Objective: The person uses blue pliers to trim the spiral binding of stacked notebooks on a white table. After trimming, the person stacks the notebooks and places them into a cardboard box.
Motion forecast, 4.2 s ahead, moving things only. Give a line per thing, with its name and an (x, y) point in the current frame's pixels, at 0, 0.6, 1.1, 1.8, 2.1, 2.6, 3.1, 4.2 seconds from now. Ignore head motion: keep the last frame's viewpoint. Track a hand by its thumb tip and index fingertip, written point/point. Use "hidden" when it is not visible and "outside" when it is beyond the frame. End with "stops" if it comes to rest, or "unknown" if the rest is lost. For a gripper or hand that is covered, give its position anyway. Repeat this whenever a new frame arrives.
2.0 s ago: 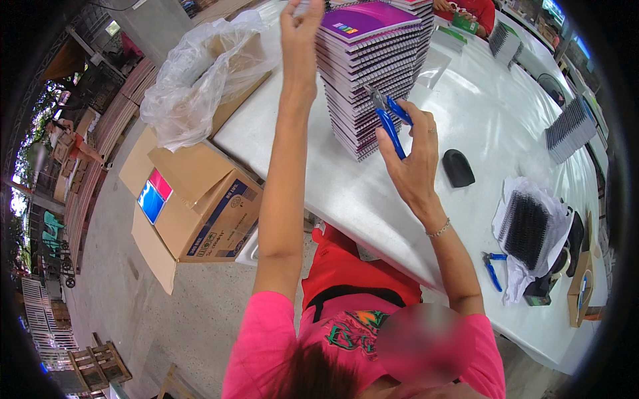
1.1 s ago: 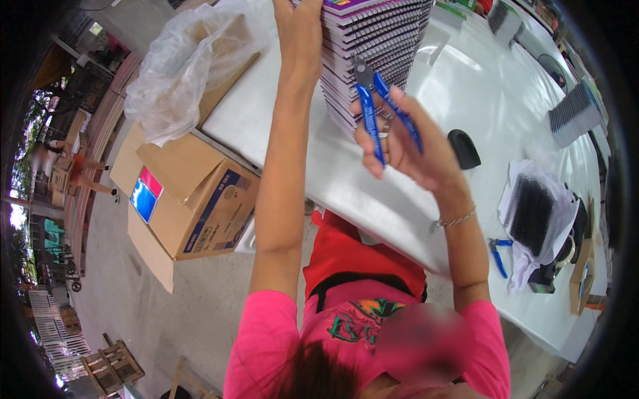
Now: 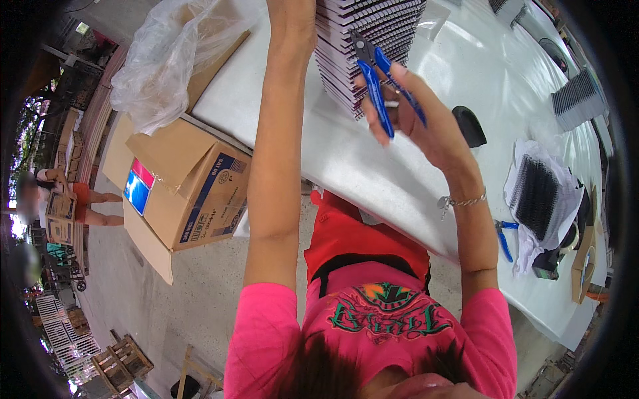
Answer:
right hand: (386, 76)/(374, 78) (369, 90)/(397, 55) (375, 94)/(392, 66) (389, 80)/(363, 93) (371, 99)/(395, 65) (384, 92)/(380, 81) (371, 100)/(389, 66) (380, 99)/(379, 88)

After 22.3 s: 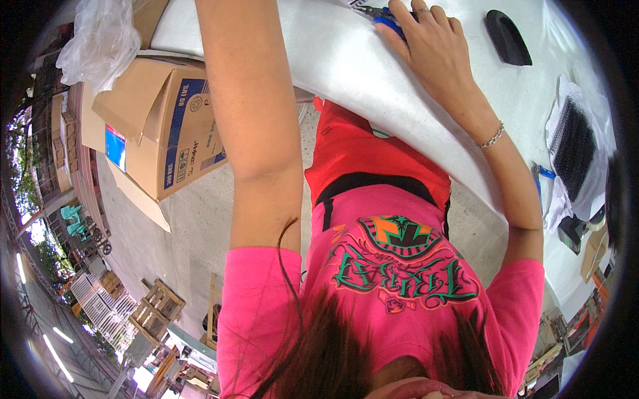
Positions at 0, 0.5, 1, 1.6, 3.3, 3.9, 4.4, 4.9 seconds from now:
blue-handled pliers: (385, 19) (379, 19) (458, 6) (514, 9) stops
stack of purple spiral notebooks: (354, 3) (354, 3) (354, 3) outside outside outside outside hidden
right hand: (388, 29)/(399, 10) (381, 28)/(391, 13) outside outside outside (416, 10)/(384, 5) (347, 24)/(341, 11) (381, 5)/outside

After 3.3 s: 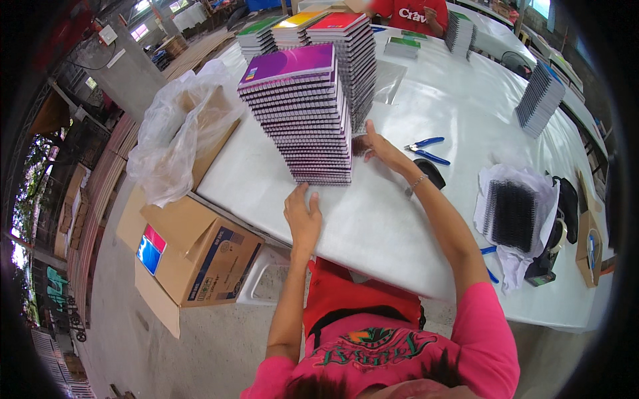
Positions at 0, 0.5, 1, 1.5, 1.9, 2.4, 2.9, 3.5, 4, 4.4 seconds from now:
blue-handled pliers: (425, 150) (425, 150) (425, 150) (425, 150) (429, 149) (434, 141) (362, 82) (327, 90) (317, 92) (315, 95)
left hand: (314, 195)/(304, 184) (295, 154)/(308, 159) (270, 123)/(281, 122) outside/(484, 397) outside (217, 128)/(237, 109) (277, 103)/(263, 90) (271, 95)/(272, 84) stops
right hand: (368, 122)/(352, 145) (361, 185)/(348, 183) (323, 204)/(321, 192) (343, 187)/(341, 166) (443, 161)/(424, 139) (430, 147)/(427, 130) (355, 96)/(362, 63) (325, 108)/(335, 63) (313, 102)/(337, 74) (312, 103)/(343, 85)

